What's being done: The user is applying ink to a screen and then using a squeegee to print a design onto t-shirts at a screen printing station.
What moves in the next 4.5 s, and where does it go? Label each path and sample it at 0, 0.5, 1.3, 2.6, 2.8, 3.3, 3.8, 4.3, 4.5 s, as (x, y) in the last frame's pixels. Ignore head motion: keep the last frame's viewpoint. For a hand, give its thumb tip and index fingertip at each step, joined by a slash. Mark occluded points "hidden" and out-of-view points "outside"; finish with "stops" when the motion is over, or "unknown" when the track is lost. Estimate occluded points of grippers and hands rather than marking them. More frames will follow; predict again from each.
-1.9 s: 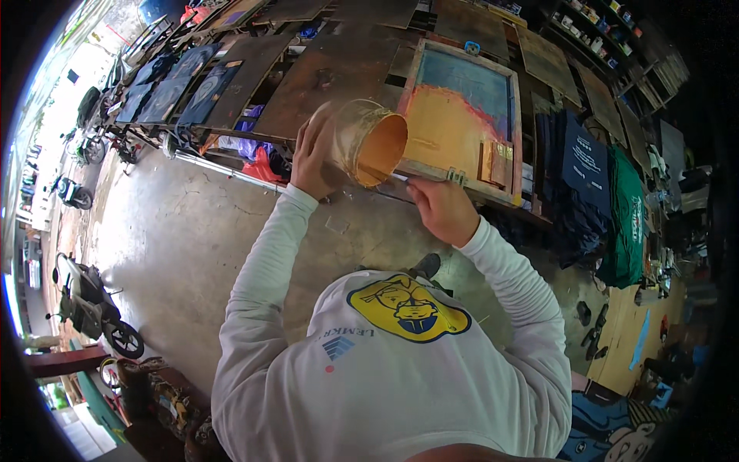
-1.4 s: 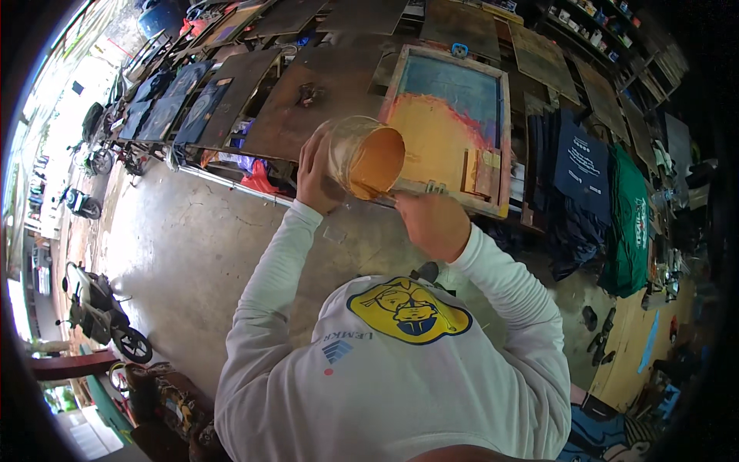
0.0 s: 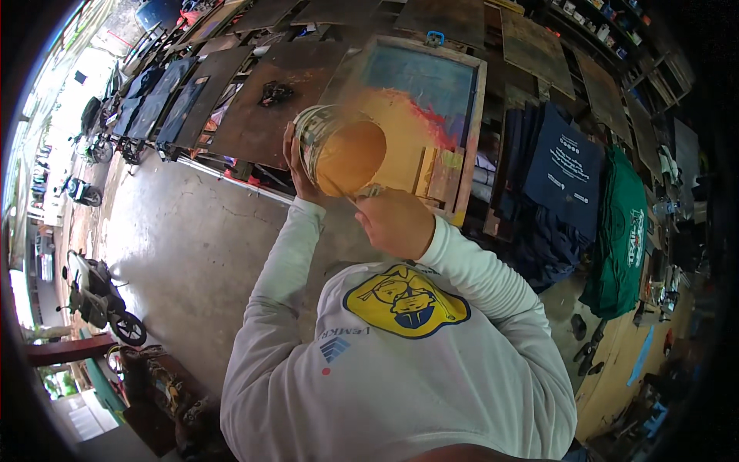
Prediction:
small bucket of orange ink: (341, 151) (276, 152) (224, 178) (352, 172) (369, 181) (319, 133) (274, 100) (268, 96) (268, 97)
long ink-covered spatula: (348, 195) (291, 194) (240, 214) (411, 99) (408, 100) (406, 136) (304, 130) (279, 133) (274, 138)
left hand: (339, 157)/(297, 139) (300, 161)/(250, 144) (265, 175)/(225, 159) (343, 164)/(365, 152) (342, 170)/(371, 159) (305, 143)/(323, 126) (263, 109)/(292, 97) (261, 103)/(289, 96) (260, 103)/(290, 96)
right hand: (361, 219)/(366, 213) (309, 206)/(306, 218) (244, 230)/(239, 229) (407, 137)/(397, 138) (408, 139)/(398, 138) (425, 159)/(415, 158) (323, 155)/(325, 147) (284, 157)/(287, 151) (277, 157)/(281, 155)

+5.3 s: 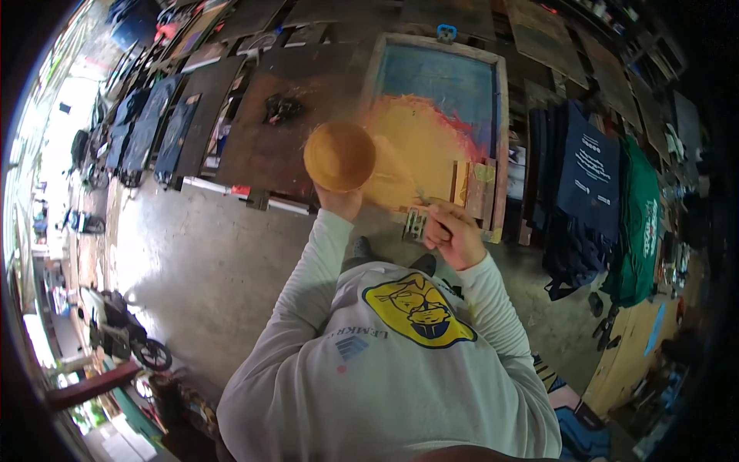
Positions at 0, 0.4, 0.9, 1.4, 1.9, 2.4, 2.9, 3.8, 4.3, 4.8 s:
small bucket of orange ink: (339, 156) (335, 180) (323, 99) (320, 47) stops
long ink-covered spatula: (404, 177) (435, 152) (418, 132) (430, 157) (415, 170) (401, 180) (396, 175) (398, 170) (409, 160) (407, 158)
left hand: (354, 169)/(337, 148) (347, 182)/(339, 164) (327, 111)/(305, 91) (309, 48)/(324, 54) (292, 63)/(293, 71) (319, 180)/(319, 182) (330, 244)/(330, 245) (328, 216)/(328, 216) (320, 207)/(320, 208) (329, 214)/(329, 215)
right hand: (435, 208)/(424, 212) (460, 185)/(445, 183) (433, 161)/(424, 156) (431, 189)/(426, 183) (429, 196)/(416, 191) (427, 190)/(426, 191) (424, 178)/(421, 173) (425, 175)/(424, 172) (434, 172)/(434, 165) (429, 170)/(427, 165)

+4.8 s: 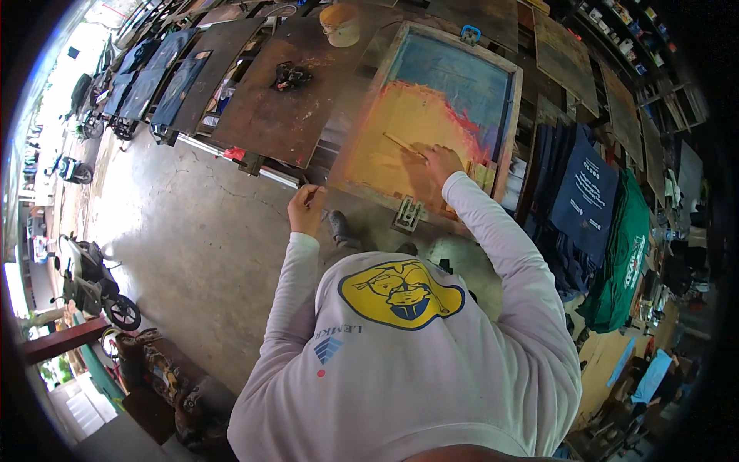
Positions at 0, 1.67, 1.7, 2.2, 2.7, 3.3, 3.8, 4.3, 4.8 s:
left hand: (320, 191)/(320, 192) (328, 185)/(327, 186) (329, 185)/(327, 186) (330, 175)/(328, 176) (329, 174)/(329, 174) (330, 171)/(330, 172) (334, 167)/(335, 167) stops

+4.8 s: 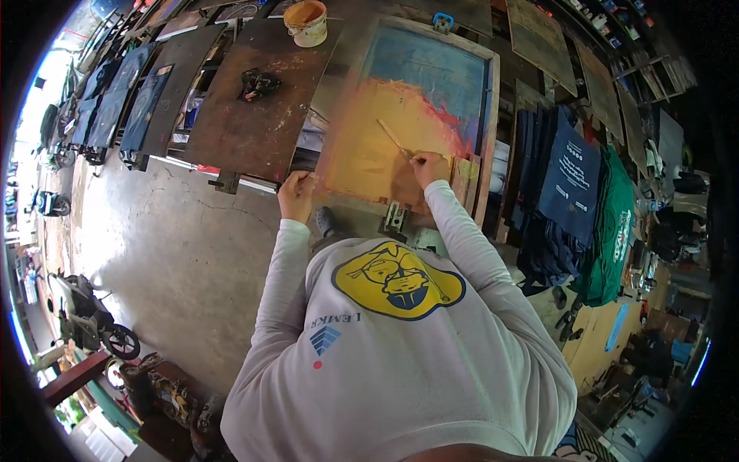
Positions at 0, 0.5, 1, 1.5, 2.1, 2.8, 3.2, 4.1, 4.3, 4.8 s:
long ink-covered spatula: (395, 139) (391, 142) (396, 142) (399, 143) (399, 150) (434, 158) (400, 130) (294, 21) stops
left hand: (311, 176)/(312, 177) (318, 177)/(319, 176) (324, 167)/(324, 169) (317, 159)/(317, 160) (325, 159)/(320, 160) (377, 183)/(379, 183) (360, 159)/(362, 156) (239, 135)/(243, 136) (276, 125)/(280, 128) (423, 174)/(426, 179)
right hand: (411, 163)/(415, 161) (405, 163)/(411, 165) (406, 161)/(414, 163) (407, 161)/(417, 166) (407, 169)/(415, 171) (459, 184)/(456, 190) (426, 161)/(422, 168) (293, 16)/(260, 31) (363, 24)/(316, 28) (585, 318)/(563, 332)

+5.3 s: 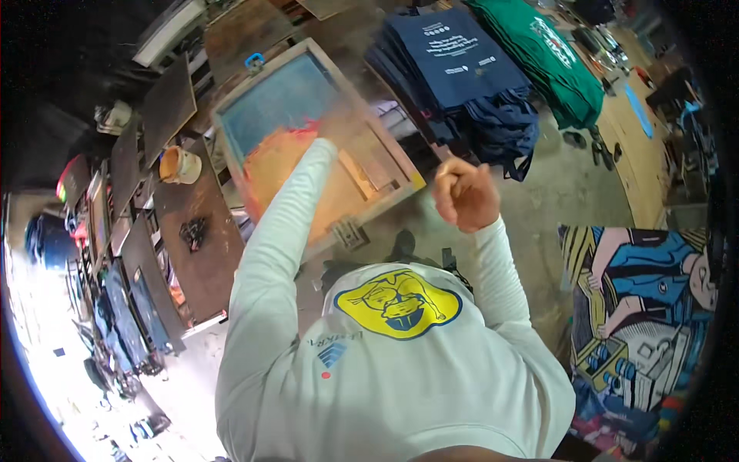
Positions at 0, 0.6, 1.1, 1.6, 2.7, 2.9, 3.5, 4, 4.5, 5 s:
wooden squeegee: (365, 173) (365, 173) (356, 170) (304, 214) (298, 194) (302, 214) (298, 224) (291, 201) (309, 212) (308, 214)
left hand: (363, 121)/(358, 119) (365, 115)/(353, 106) (337, 160)/(338, 150) (273, 244)/(270, 232) (283, 212)/(268, 193) (286, 232)/(272, 214) (283, 236)/(268, 225) (281, 219)/(267, 206) (290, 231)/(279, 215) (289, 236)/(280, 221)
right hand: (493, 163)/(444, 176) (506, 187)/(482, 184) (396, 182)/(402, 138) (319, 223)/(335, 216) (308, 191)/(316, 186) (315, 208)/(320, 204) (312, 216)/(319, 209) (307, 198)/(312, 182) (322, 206)/(328, 198) (319, 208)/(325, 200)

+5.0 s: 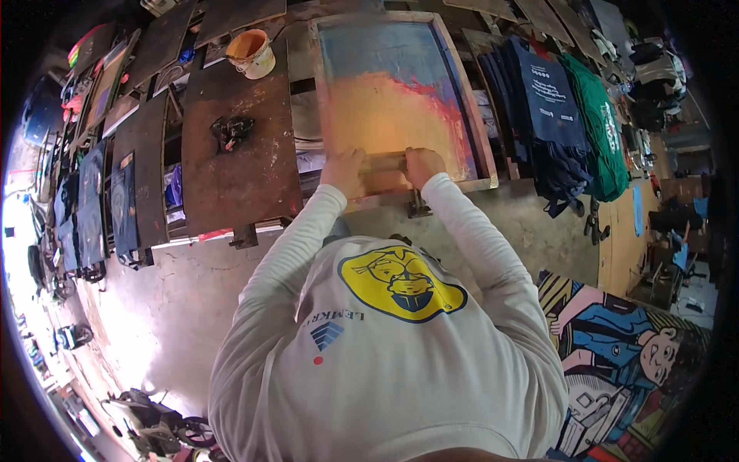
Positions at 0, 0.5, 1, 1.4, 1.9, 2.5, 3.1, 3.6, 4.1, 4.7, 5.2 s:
wooden squeegee: (383, 164) (386, 169) (379, 147) (383, 175) (379, 166) (376, 141) (367, 119) (371, 122) (375, 133) (375, 143) (366, 95)
left hand: (360, 175)/(361, 157) (366, 179)/(360, 162) (357, 156)/(356, 139) (356, 185)/(355, 168) (355, 175)/(356, 159) (355, 149)/(354, 133) (349, 127)/(342, 117) (359, 127)/(350, 119) (355, 146)/(349, 134) (360, 150)/(351, 138) (358, 104)/(350, 90)
right hand: (403, 163)/(411, 159) (404, 167)/(411, 161) (400, 146)/(406, 141) (403, 174)/(409, 167) (401, 169)/(406, 159) (399, 139)/(404, 134) (398, 118)/(397, 113) (395, 122)/(399, 117) (397, 132)/(402, 129) (397, 139)/(401, 134) (388, 95)/(392, 94)

